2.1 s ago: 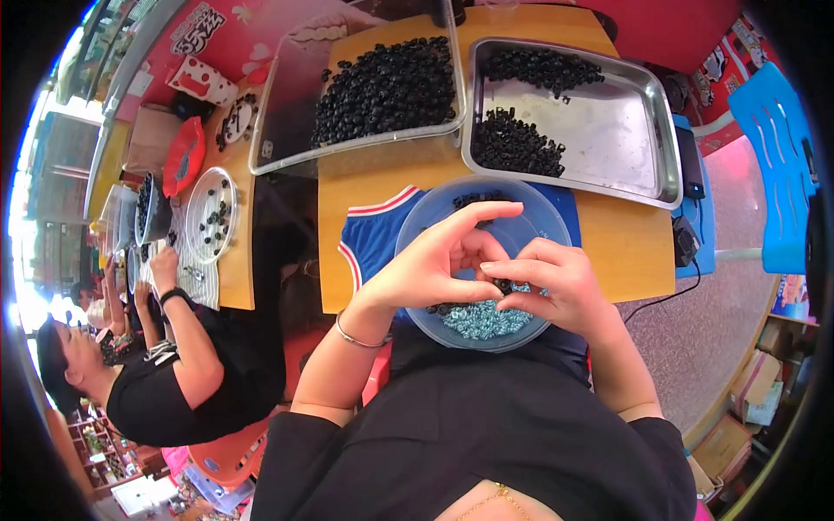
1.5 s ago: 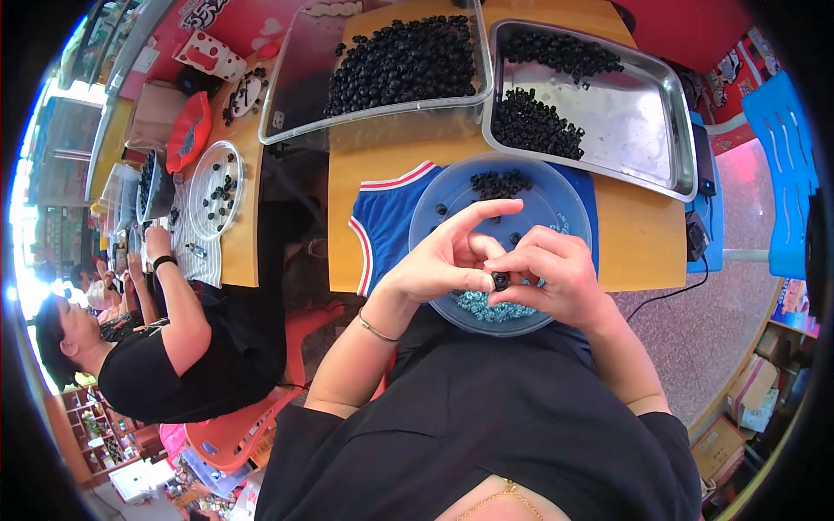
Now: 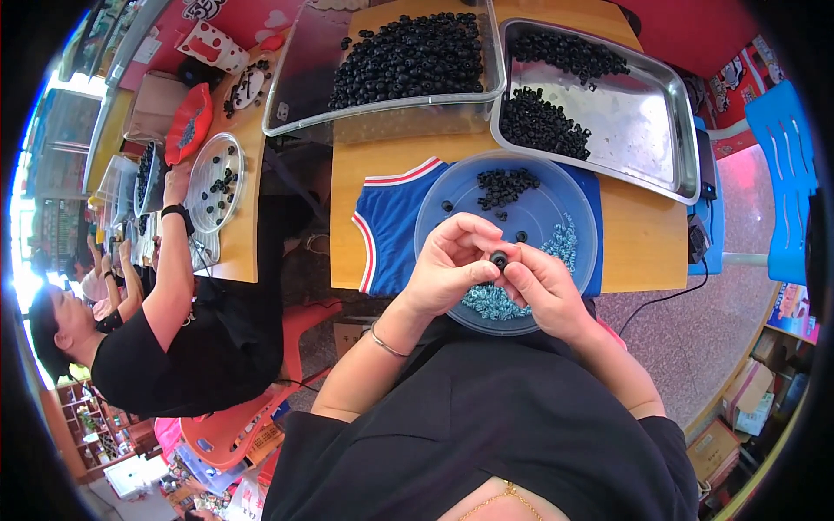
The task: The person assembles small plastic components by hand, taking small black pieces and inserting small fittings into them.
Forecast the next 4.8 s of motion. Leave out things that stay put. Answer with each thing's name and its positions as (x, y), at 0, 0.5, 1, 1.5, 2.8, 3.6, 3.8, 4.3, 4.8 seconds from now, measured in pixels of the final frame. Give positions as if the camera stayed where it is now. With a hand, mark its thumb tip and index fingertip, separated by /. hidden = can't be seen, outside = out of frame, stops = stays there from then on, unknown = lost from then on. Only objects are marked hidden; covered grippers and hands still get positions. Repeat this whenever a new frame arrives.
black plastic cap: (499, 260) (505, 270) (474, 109) hidden hidden hidden hidden hidden hidden
black plastic cap: (447, 206) (447, 206) (447, 206) hidden hidden (493, 241) (494, 242) (494, 252) (480, 226)
small blue spring: hidden hidden hidden hidden hidden (527, 232) (504, 248) (495, 251) hidden
left hand: (494, 268)/(492, 230) (501, 270)/(504, 209) (469, 118)/(470, 88) (474, 221)/(483, 203) (451, 227)/(454, 218) (493, 244)/(496, 229) (490, 241)/(495, 228) (495, 250)/(503, 236) (469, 220)/(483, 208)
right hand: (506, 260)/(496, 274) (494, 289)/(511, 245) (534, 242)/(539, 204) (529, 248)/(526, 240) (504, 242)/(497, 232) (538, 234)/(534, 223) (519, 249)/(517, 235) (506, 261)/(515, 249) (513, 224)/(509, 210)

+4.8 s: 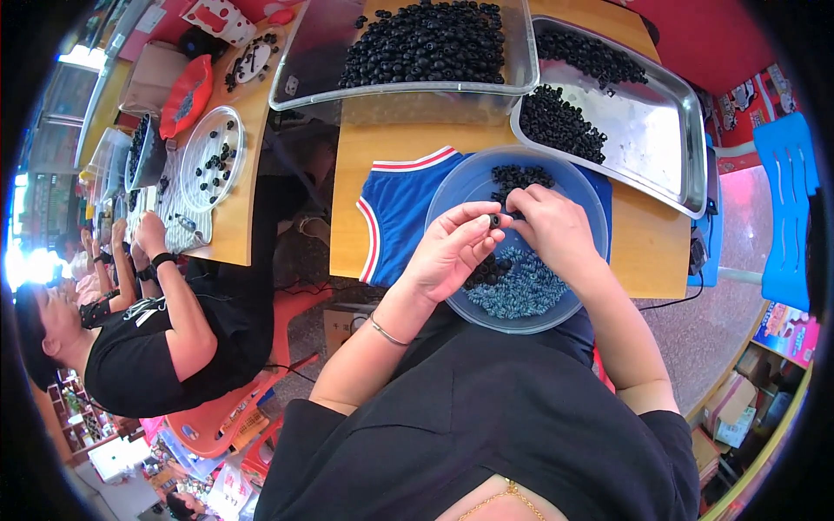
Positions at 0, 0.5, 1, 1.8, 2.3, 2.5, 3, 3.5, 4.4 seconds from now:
black plastic cap: (494, 221) (500, 226) (509, 237) (509, 243) (513, 246) (511, 254) (520, 254) hidden hidden
small black plastic insert: hidden (527, 223) (518, 240) (515, 246) (518, 249) (518, 256) (524, 253) hidden hidden
left hand: (482, 214)/(497, 203) (489, 221)/(504, 203) (499, 230)/(503, 220) (501, 232)/(509, 224) (507, 235)/(514, 220) (509, 241)/(514, 207) (521, 248)/(524, 200) (431, 76)/(431, 56) (493, 216)/(498, 199)
right hand: (523, 221)/(521, 207) (535, 225)/(530, 209) (524, 246)/(529, 229) (525, 253)/(532, 241) (523, 259)/(533, 244) (520, 265)/(525, 245) (521, 264)/(519, 240) (528, 233)/(525, 219) (515, 243)/(512, 234)

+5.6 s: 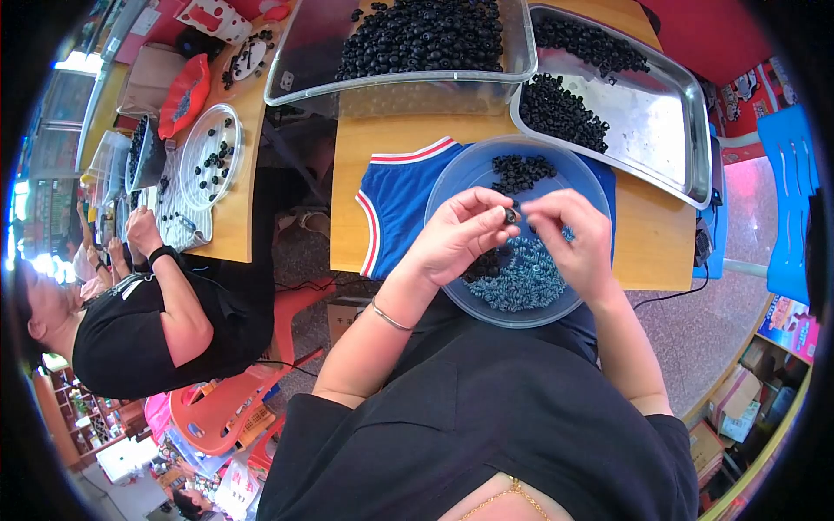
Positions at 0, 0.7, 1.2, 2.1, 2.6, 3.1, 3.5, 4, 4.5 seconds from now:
black plastic cap: (509, 216) (500, 205) (511, 217) (515, 226) (515, 230) (513, 229) (515, 235) (521, 244) hidden
small black plastic insert: hidden (516, 192) (543, 223) (522, 227) (520, 231) (519, 230) (520, 238) (526, 244) hidden
left hand: (500, 208)/(508, 199) (491, 195)/(510, 186) (500, 213)/(508, 200) (505, 219)/(512, 206) (506, 220)/(512, 209) (506, 220)/(512, 211) (509, 225)/(517, 208) (518, 237)/(524, 196) (473, 91)/(472, 76)
right hand: (532, 222)/(532, 210) (542, 202)/(530, 185) (542, 224)/(531, 202) (528, 237)/(535, 222) (526, 238)/(532, 224) (524, 237)/(532, 226) (519, 249)/(521, 222) (520, 252)/(520, 228) (545, 228)/(543, 214)

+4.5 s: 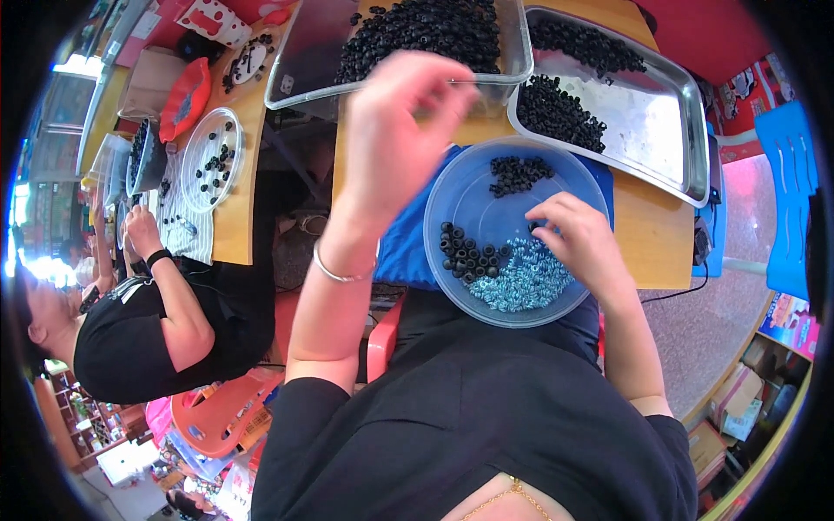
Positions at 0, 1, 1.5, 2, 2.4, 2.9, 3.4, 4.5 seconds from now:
black plastic cap: hidden (502, 208) (497, 213) (494, 229) hidden hidden hidden (515, 234)
small blue spring: hidden hidden hidden (526, 229) (526, 242) (533, 233) (546, 209) (516, 229)
left hand: (469, 93)/(469, 78) (495, 200)/(505, 192) (499, 202)/(507, 197) (527, 225)/(523, 222) (526, 224)/(517, 245) (524, 215)/(502, 249) (500, 228)/(512, 217) (512, 221)/(522, 210)
right hand: (543, 228)/(541, 214) (543, 229)/(540, 223) (541, 229)/(543, 218) (534, 229)/(538, 218) (533, 245)/(540, 232) (544, 238)/(548, 231) (554, 214)/(562, 205) (527, 230)/(532, 219)

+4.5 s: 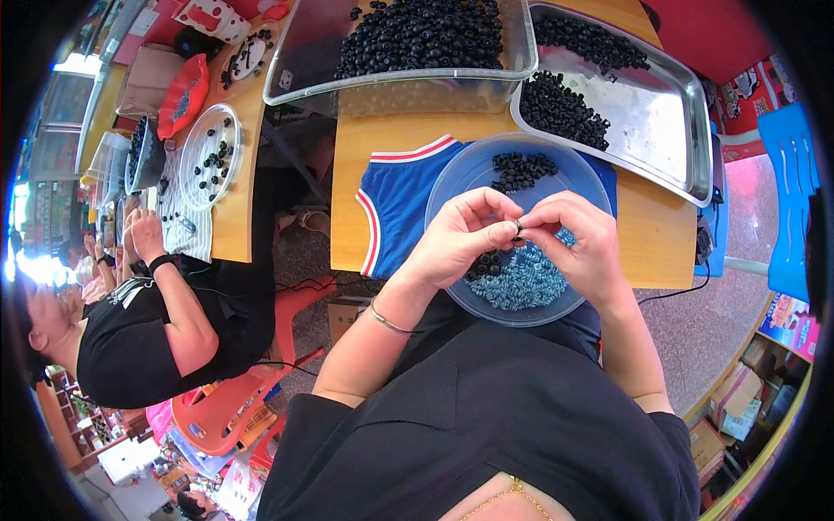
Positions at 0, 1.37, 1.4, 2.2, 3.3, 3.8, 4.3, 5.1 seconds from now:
black plastic cap: (517, 232) (504, 216) (504, 216) (506, 217) (518, 225) (520, 247) (507, 155) hidden
small black plastic insert: hidden hidden hidden (534, 204) (525, 226) (524, 248) hidden hidden
left hand: (515, 219)/(524, 207) (499, 208)/(514, 199) (499, 207)/(515, 198) (495, 212)/(509, 196) (508, 216)/(514, 207) (518, 239)/(524, 194) (504, 152)/(504, 124) (495, 199)/(501, 184)
right hand: (530, 228)/(535, 217) (535, 197)/(539, 183) (535, 199)/(538, 184) (541, 207)/(536, 193) (529, 232)/(540, 221) (524, 261)/(526, 236) (539, 227)/(541, 181) (532, 223)/(529, 207)

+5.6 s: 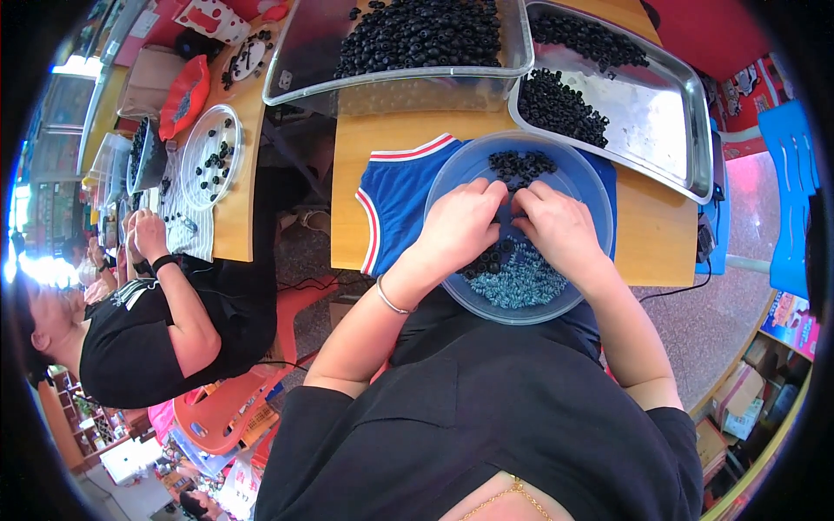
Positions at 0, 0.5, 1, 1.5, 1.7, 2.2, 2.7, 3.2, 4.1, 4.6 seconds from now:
black plastic cap: hidden (508, 246) (510, 226) (489, 210) (474, 199) (497, 212) (510, 220) (516, 229) (519, 254) (520, 223)
small blue spring: hidden (528, 216) (514, 229) (490, 210) (475, 199) (499, 212) (512, 220) hidden hidden hidden
small black plastic insert: hidden hidden hidden hidden hidden (526, 212) (530, 230) (522, 230) (523, 255) (524, 225)
left hand: (496, 221)/(501, 200) (514, 254)/(511, 234) (507, 223)/(507, 208) (480, 202)/(483, 195) (463, 189)/(469, 185) (485, 208)/(497, 194) (497, 217)/(507, 203) (506, 222)/(521, 207) (517, 250)/(531, 201) (515, 219)/(526, 170)
right hand: (526, 219)/(526, 204) (538, 215)/(544, 205) (523, 237)/(530, 223) (510, 210)/(521, 202) (509, 223)/(503, 207) (523, 220)/(532, 207) (524, 238)/(537, 220) (522, 241)/(539, 223) (516, 277)/(525, 245) (513, 248)/(523, 214)

